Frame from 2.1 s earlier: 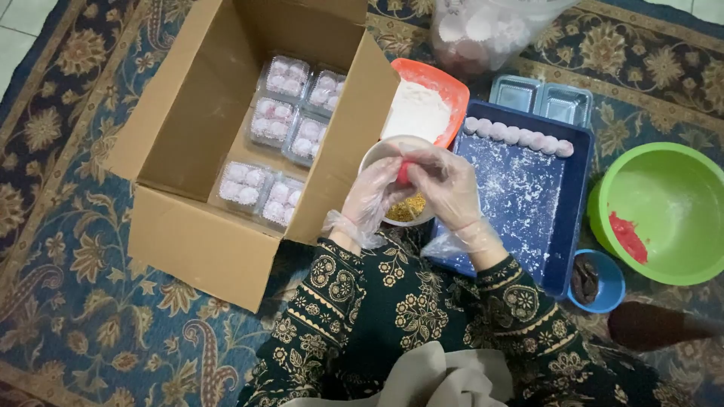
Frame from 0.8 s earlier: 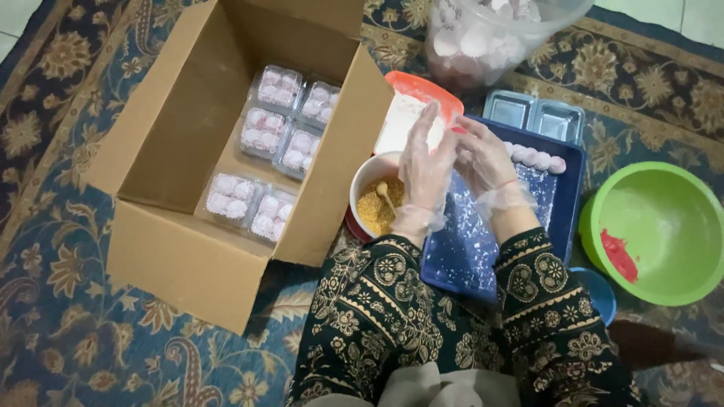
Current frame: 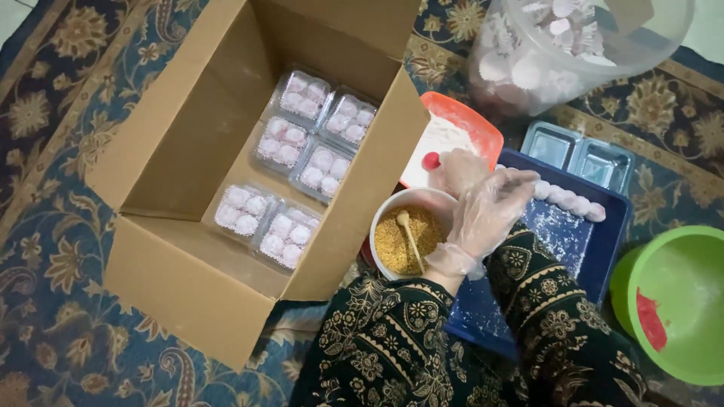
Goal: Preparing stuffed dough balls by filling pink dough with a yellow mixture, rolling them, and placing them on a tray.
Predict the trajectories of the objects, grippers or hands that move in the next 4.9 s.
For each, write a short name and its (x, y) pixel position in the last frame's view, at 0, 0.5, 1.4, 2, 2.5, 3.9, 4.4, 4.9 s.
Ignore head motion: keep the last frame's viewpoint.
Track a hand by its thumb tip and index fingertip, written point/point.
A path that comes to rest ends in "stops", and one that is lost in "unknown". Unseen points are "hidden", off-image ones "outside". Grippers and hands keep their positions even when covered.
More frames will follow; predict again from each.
pink dough ball: (431, 161) (427, 173) hidden hidden hidden (405, 152) (441, 181) (429, 171)
open cardboard box: (260, 170) (260, 170) (256, 171) (251, 171) (245, 167) (253, 158) stops
left hand: (535, 184)/(534, 173) (523, 179)/(524, 169) (504, 159)/(506, 154) (466, 153)/(475, 151) (449, 148)/(456, 149) (526, 183)/(522, 195) (520, 181)/(518, 191) (520, 168)/(523, 183)
right hand: (451, 179)/(444, 173) (436, 182)/(431, 183) (406, 156)/(407, 144) (359, 154)/(378, 143) (347, 138)/(362, 123) (426, 166)/(409, 154) (445, 191)/(440, 189) (421, 180)/(427, 178)

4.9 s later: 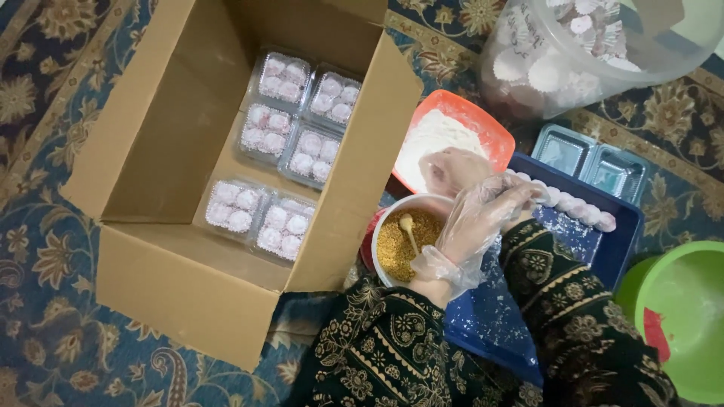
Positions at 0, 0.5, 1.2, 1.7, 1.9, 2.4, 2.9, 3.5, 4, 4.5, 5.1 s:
pink dough ball: (436, 173) (473, 151) (577, 287) (580, 285) stops
piece of pink dough: hidden hidden hidden hidden hidden hidden hidden (665, 315) (663, 321) (665, 331) outside
left hand: (542, 185)/(543, 201) (463, 155)/(471, 161) (473, 162)/(479, 159) (493, 167)/(496, 164) (495, 168)/(498, 165) (512, 175)/(521, 176) (651, 348)/(633, 336) (688, 291)/(688, 264) (669, 294)/(682, 266) (676, 296)/(686, 272) (680, 300)/(697, 276)
right hand: (426, 183)/(433, 181) (476, 157)/(471, 137) (560, 294)/(580, 279) (569, 288)/(573, 286) (595, 284)/(593, 281) (589, 322)/(588, 316) (684, 347)/(682, 329) (648, 337)/(637, 323) (659, 332)/(643, 327) (650, 353)/(647, 338) outside

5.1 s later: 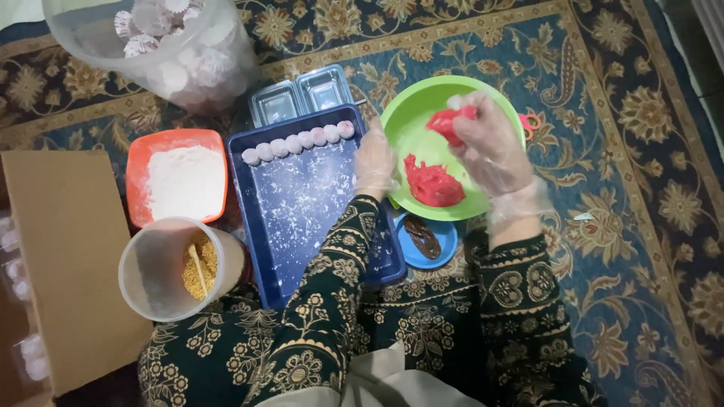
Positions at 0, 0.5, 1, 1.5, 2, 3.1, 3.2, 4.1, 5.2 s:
piece of pink dough: (450, 122) (375, 205) (301, 256) (307, 254) (314, 244) (306, 239) (301, 239) stops
left hand: (383, 148)/(383, 122) (376, 183)/(392, 189) (292, 255)/(301, 241) (290, 236)/(300, 235) (311, 238)/(321, 230) (285, 227)/(298, 223) (278, 230)/(292, 225) (306, 244)/(311, 232) (307, 238)/(308, 233)
right hand: (438, 119)/(458, 107) (364, 212)/(379, 198) (331, 246)/(336, 224) (314, 255)/(319, 240) (316, 251)/(320, 245) (308, 247)/(320, 234) (307, 247)/(314, 221) (309, 234)/(311, 221) (291, 258)/(296, 234)

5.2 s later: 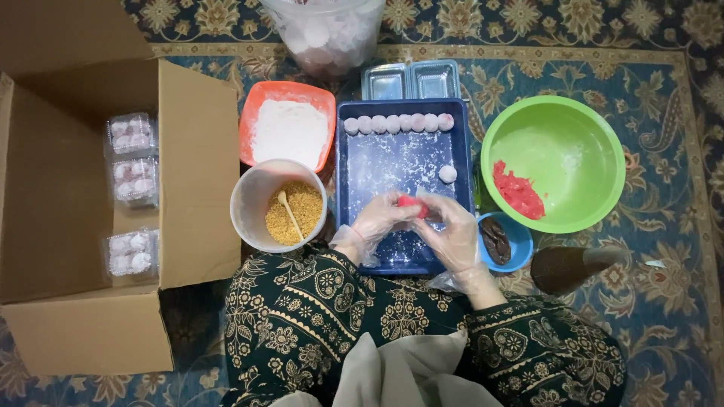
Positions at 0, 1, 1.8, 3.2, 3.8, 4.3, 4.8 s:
piece of pink dough: (413, 206) (407, 190) (397, 194) (415, 203) (415, 207) (429, 205) (420, 203)
left hand: (423, 205)/(417, 203) (405, 182)/(402, 182) (401, 188)/(399, 183) (421, 199)/(424, 192) (423, 218)/(425, 181) (421, 205)/(427, 198) (413, 193)/(418, 192)
right hand: (408, 219)/(420, 198) (446, 193)/(456, 192) (443, 189)/(441, 187) (407, 222)/(419, 188) (406, 211)/(419, 191) (454, 178)/(447, 168) (430, 194)/(437, 190)

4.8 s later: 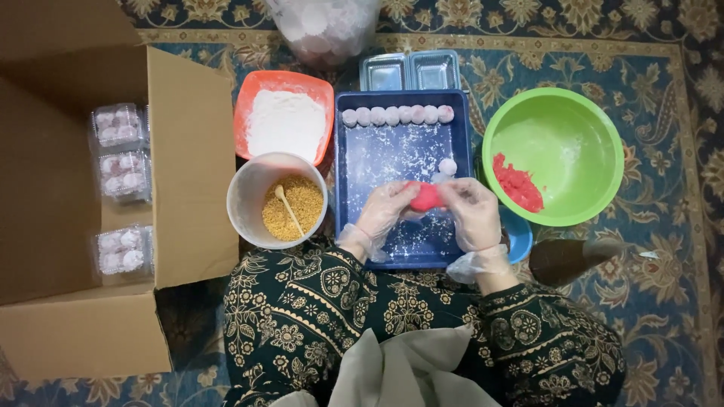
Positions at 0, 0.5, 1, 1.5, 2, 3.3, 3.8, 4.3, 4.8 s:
piece of pink dough: (425, 197) (420, 191) (422, 192) (416, 183) (206, 170) (223, 179) (246, 184) (257, 193) (267, 195)
small wooden spoon: (287, 206) (287, 206) (287, 206) (287, 206) (275, 203) (261, 210) (256, 192) hidden hidden
left hand: (419, 186)/(423, 185) (429, 200)/(424, 183) (421, 184)/(425, 181) (395, 165)/(407, 173) (212, 176)/(207, 159) (226, 192)/(219, 165) (249, 196)/(248, 165) (260, 204)/(262, 177) (261, 207)/(267, 188)
right hand: (436, 187)/(442, 183) (416, 197)/(434, 182) (437, 185)/(440, 181) (437, 170)/(446, 167) (276, 214)/(287, 211) (280, 228)/(279, 216) (283, 213)/(267, 194) (248, 223)/(265, 180) (258, 197)/(263, 183)

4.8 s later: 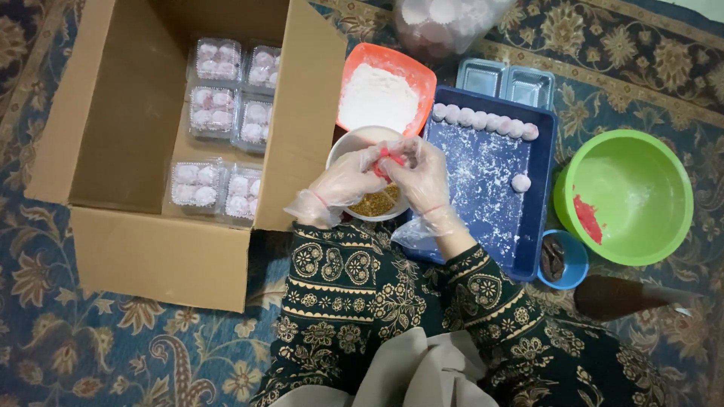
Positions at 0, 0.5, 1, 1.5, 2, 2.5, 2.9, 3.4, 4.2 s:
piece of pink dough: (389, 164) (378, 160) (390, 162) (381, 161) (384, 155) (379, 154) (385, 153) (384, 143) (395, 147)
left hand: (385, 174)/(390, 158) (380, 162)/(384, 165) (388, 190)/(390, 197) (376, 153)/(372, 149) (367, 130)/(367, 132) (375, 141)/(371, 142) (374, 133)/(372, 134) (391, 137)/(391, 130) (406, 158)/(396, 101)
right hand: (377, 164)/(386, 152) (377, 171)/(384, 155) (373, 162)/(386, 128) (378, 154)/(383, 147) (390, 146)/(388, 141) (384, 148)/(387, 140) (388, 145)/(386, 141) (388, 147)/(396, 125) (408, 136)/(401, 142)

